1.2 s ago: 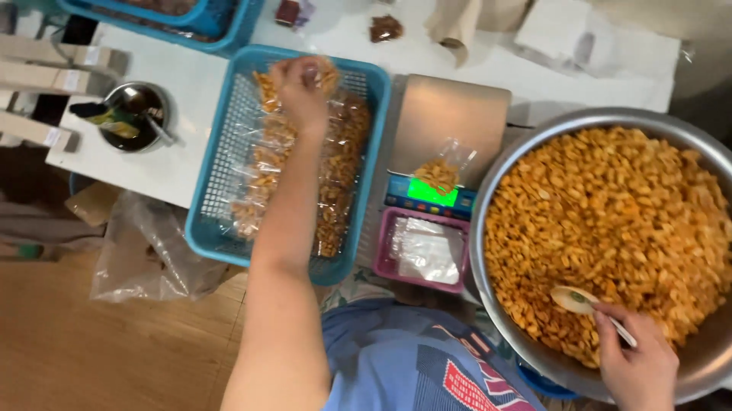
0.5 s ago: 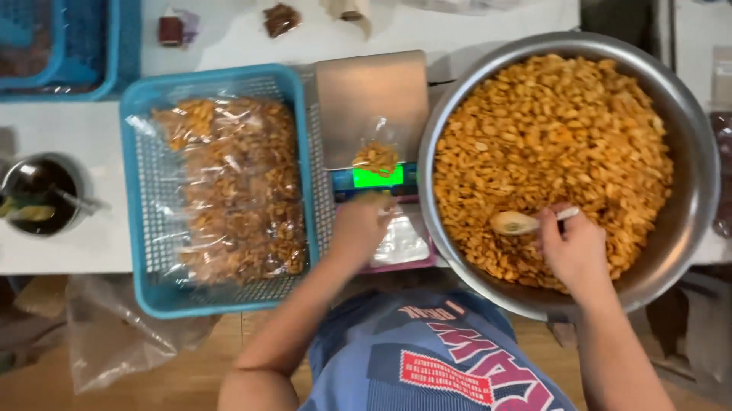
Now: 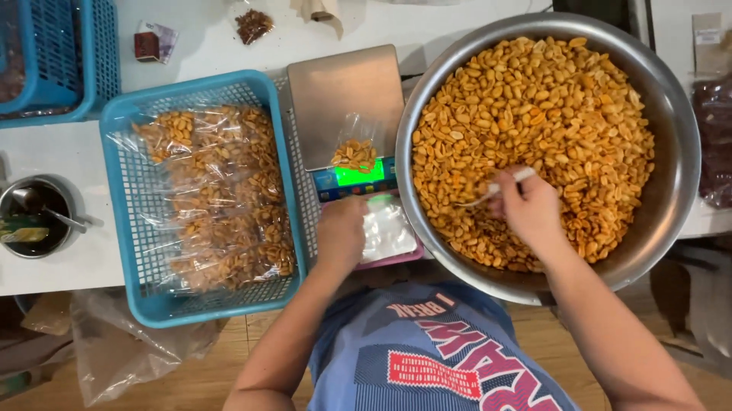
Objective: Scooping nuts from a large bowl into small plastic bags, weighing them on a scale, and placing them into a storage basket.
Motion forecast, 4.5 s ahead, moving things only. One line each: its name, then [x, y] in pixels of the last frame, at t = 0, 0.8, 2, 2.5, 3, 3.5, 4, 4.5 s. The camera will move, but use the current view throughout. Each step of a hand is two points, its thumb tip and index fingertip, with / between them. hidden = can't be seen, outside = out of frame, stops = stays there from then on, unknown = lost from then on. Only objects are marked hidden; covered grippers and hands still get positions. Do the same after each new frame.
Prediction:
white plastic spoon: [492, 191] [573, 195] [549, 213] [532, 217] [514, 212] [501, 179] [519, 199] [569, 192]
small clear bag of nuts: [356, 151] [356, 151] [315, 97] [184, 125] stops
small clear bag of nuts: hidden [474, 205] [347, 139] stops
small clear plastic bag: hidden hidden hidden hidden hidden [368, 211] [370, 200] [468, 205]
left hand: [360, 208]/[364, 205] [465, 202]/[465, 192] [321, 98]/[312, 77] [200, 119]/[173, 113] [387, 228]/[382, 201] [369, 203]/[366, 199] [362, 191]/[374, 190] [474, 197]/[469, 193]
right hand: [505, 173]/[497, 181] [607, 182]/[596, 189] [572, 219]/[568, 213] [549, 216]/[547, 210] [529, 199]/[524, 212] [519, 166]/[506, 170] [542, 188]/[529, 190] [602, 184]/[584, 187]

